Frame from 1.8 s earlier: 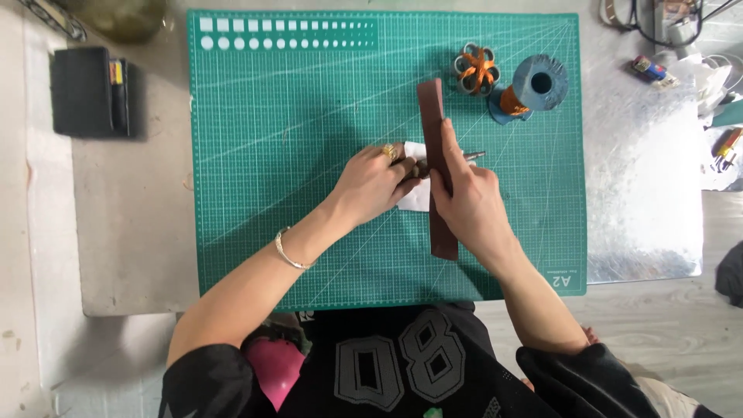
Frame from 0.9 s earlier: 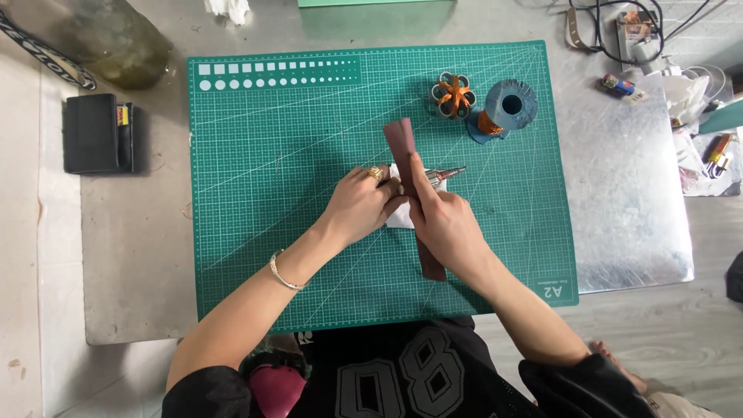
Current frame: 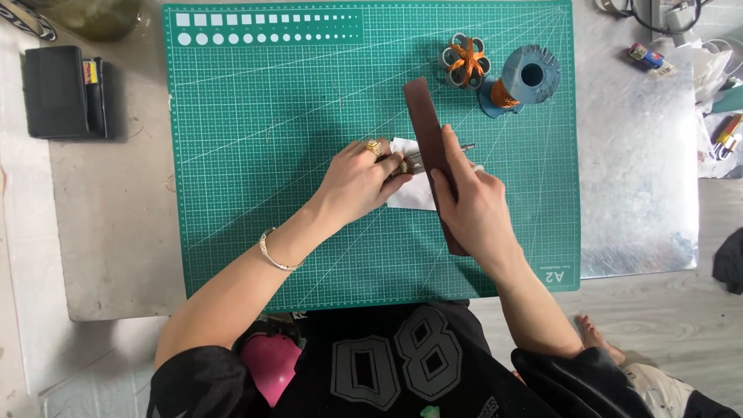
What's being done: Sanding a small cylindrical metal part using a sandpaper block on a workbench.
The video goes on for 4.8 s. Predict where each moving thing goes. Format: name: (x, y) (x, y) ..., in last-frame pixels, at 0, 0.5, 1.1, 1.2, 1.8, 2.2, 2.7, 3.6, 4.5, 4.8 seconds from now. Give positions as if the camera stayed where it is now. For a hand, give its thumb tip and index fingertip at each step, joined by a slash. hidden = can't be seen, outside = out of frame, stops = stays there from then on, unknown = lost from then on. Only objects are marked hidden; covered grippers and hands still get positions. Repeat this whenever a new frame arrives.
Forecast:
reddish-brown curled sandpaper sheet: (435, 166) (483, 146) (425, 165) (420, 161) (413, 160) (414, 158) (424, 178) (477, 181) (427, 158) (417, 157)
left hand: (406, 175)/(401, 160) (408, 172)/(408, 154) (408, 175)/(406, 160) (407, 174)/(403, 159) (405, 176)/(399, 168) (404, 174)/(397, 170) (405, 173)/(394, 173) (408, 174)/(407, 152) (408, 181)/(398, 174) (399, 172)/(392, 180)
right hand: (436, 176)/(443, 131) (484, 161)/(484, 135) (431, 180)/(430, 127) (424, 175)/(420, 125) (428, 181)/(420, 130) (429, 185)/(422, 130) (434, 199)/(430, 148) (464, 191)/(488, 140) (424, 173)/(423, 126) (421, 175)/(414, 131)

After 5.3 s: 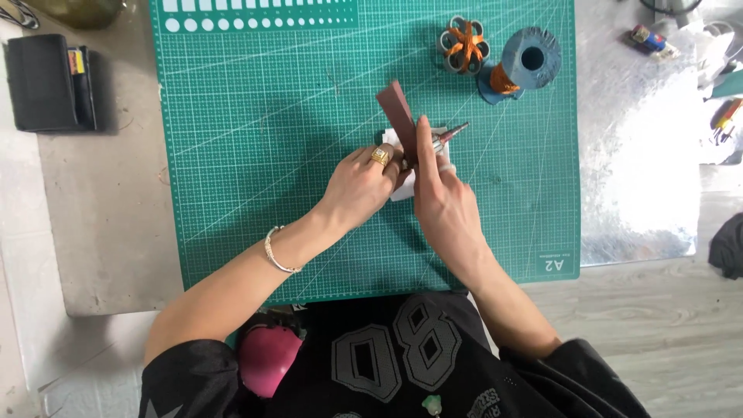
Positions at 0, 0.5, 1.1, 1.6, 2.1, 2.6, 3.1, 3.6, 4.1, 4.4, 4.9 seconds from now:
reddish-brown curled sandpaper sheet: (413, 153) (416, 159) (420, 172) (420, 172) (454, 201) (483, 165) (454, 145) (459, 125) (459, 136) stops
cylindrical metal motor rotor: (420, 152) (421, 150) (423, 142) (423, 141) (412, 148) (417, 144) (412, 143) (405, 148) (400, 153) stops
left hand: (389, 161)/(392, 168) (394, 163)/(393, 166) (393, 164)/(388, 166) (396, 166)/(388, 168) (405, 167)/(387, 167) (403, 162)/(394, 146) (395, 159)/(390, 146) stops
right hand: (421, 172)/(417, 123) (420, 177)/(420, 130) (429, 190)/(425, 147) (431, 192)/(426, 147) (441, 198)/(446, 145) (483, 165)/(492, 159) (454, 159)/(440, 144) (434, 149)/(415, 134) (436, 158)/(414, 139) (431, 151)/(408, 132) (431, 155)/(410, 134)

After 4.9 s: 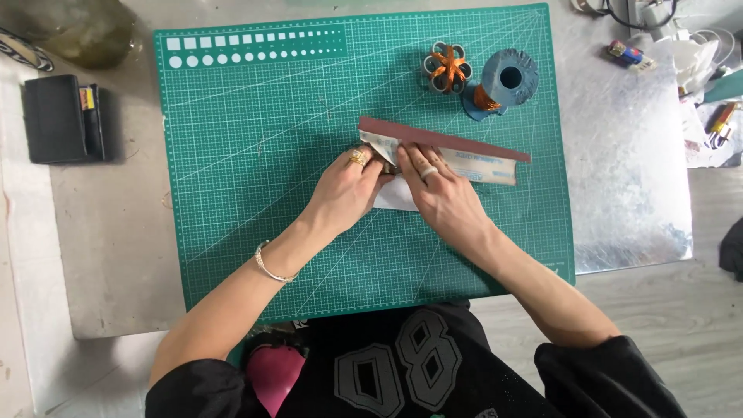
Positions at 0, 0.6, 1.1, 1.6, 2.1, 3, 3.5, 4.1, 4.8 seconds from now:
reddish-brown curled sandpaper sheet: (445, 151) (473, 120) (516, 157) (513, 167) (477, 172) (459, 170) (456, 168) (462, 160) (506, 168)
cylindrical metal motor rotor: (392, 167) (408, 162) (409, 162) (409, 162) (399, 161) (391, 163) (388, 162) (390, 159) (407, 163)
left hand: (393, 175)/(380, 168) (393, 175)/(383, 166) (391, 174)/(385, 159) (389, 173)/(388, 154) (390, 169)/(389, 150) (388, 170)/(383, 159) (387, 169)/(378, 163) (388, 172)/(375, 168) (385, 172)/(390, 151)
right hand: (421, 171)/(400, 152) (483, 144)/(454, 116) (491, 165)/(478, 143) (467, 160)/(440, 151) (429, 175)/(419, 170) (410, 176)/(388, 155) (404, 173)/(385, 155) (409, 176)/(389, 159) (468, 161)/(450, 134)

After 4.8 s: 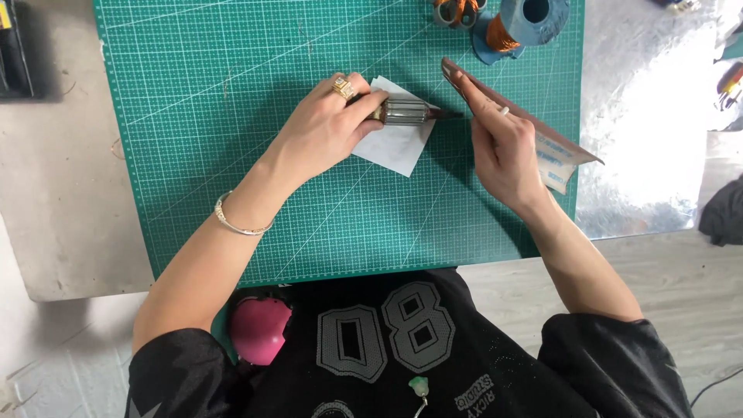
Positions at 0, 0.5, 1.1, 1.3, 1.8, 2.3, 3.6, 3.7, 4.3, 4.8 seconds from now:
reddish-brown curled sandpaper sheet: (522, 123) (519, 130) (495, 132) (490, 133) (478, 130) (476, 129) (483, 119) (476, 123) (509, 126) (512, 128)
cylindrical metal motor rotor: (404, 111) (404, 120) (396, 119) (392, 118) (387, 116) (386, 114) (387, 117) (383, 117) (402, 122) (402, 136)
left hand: (377, 121)/(384, 97) (380, 130)/(385, 100) (381, 128)/(386, 99) (375, 128)/(383, 97) (378, 122)/(372, 110) (377, 126)/(368, 113) (380, 127)/(364, 123) (381, 128)/(366, 121) (383, 129)/(380, 112) (388, 147)/(388, 122)
right hand: (477, 112)/(460, 76) (471, 122)/(452, 84) (445, 142)/(406, 123) (420, 150)/(396, 131) (410, 149)/(386, 127) (410, 146)/(384, 123) (415, 136)/(388, 118) (421, 129)/(389, 106) (461, 130)/(429, 99) (462, 134)/(430, 106)

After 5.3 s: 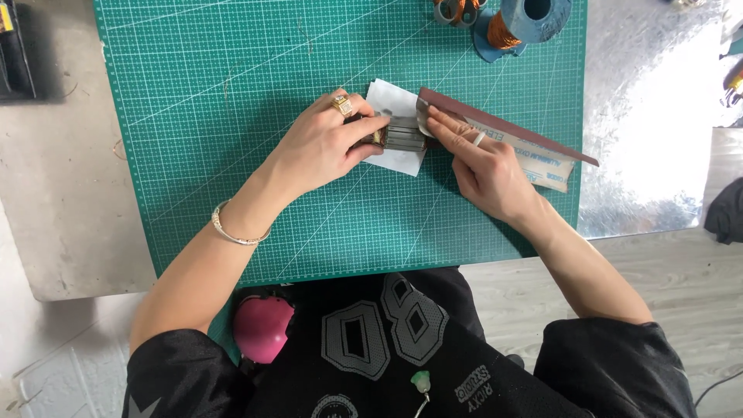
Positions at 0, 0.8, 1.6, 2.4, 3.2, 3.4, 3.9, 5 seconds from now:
reddish-brown curled sandpaper sheet: (509, 138) (481, 137) (480, 137) (558, 146) (568, 131) (547, 139) stops
cylindrical metal motor rotor: (402, 137) (387, 136) (382, 137) (406, 112) (417, 110) (417, 112) (410, 110) (407, 106)
left hand: (384, 149)/(385, 125) (385, 146)/(383, 126) (383, 144)/(380, 124) (385, 124)/(381, 102) (389, 113)/(391, 92) (383, 117)/(390, 92) (369, 111)/(381, 97) (377, 107)/(378, 99)
right hand: (458, 147)/(421, 121) (412, 141)/(388, 127) (417, 149)/(390, 135) (497, 148)/(472, 118) (469, 130)/(479, 87) (447, 123)/(445, 109) (440, 116)/(442, 102) (443, 112)/(441, 100)

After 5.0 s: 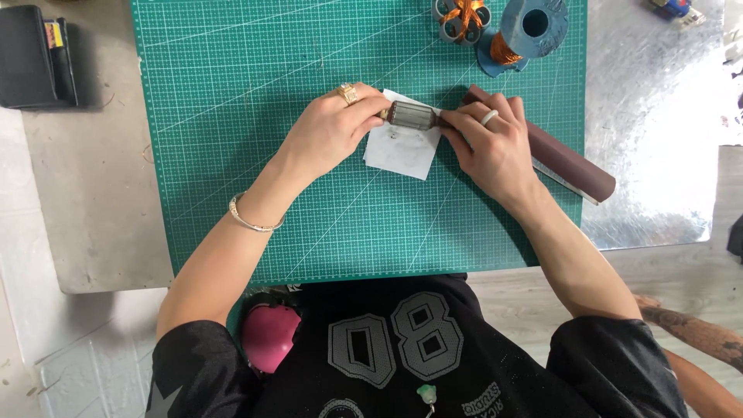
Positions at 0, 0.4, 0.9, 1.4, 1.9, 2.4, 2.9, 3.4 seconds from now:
reddish-brown curled sandpaper sheet: (543, 146) (543, 146) (543, 146) (538, 145) (501, 152) (509, 143) (518, 179) (518, 179)
cylindrical metal motor rotor: (411, 115) (410, 122) (405, 137) (406, 134) (402, 136) (403, 136) (411, 168) (411, 168)
left hand: (383, 116)/(385, 109) (381, 123)/(385, 109) (369, 146)/(377, 127) (391, 149)/(393, 125) (397, 149)/(400, 126) (394, 142)/(399, 123) (413, 156)/(453, 103) (469, 234)/(480, 166)
right hand: (446, 122)/(444, 111) (445, 130)/(445, 119) (435, 145)/(437, 135) (501, 122)/(489, 96) (446, 147)/(424, 129) (449, 148)/(425, 131) (517, 172)/(506, 77) (534, 128)/(517, 52)

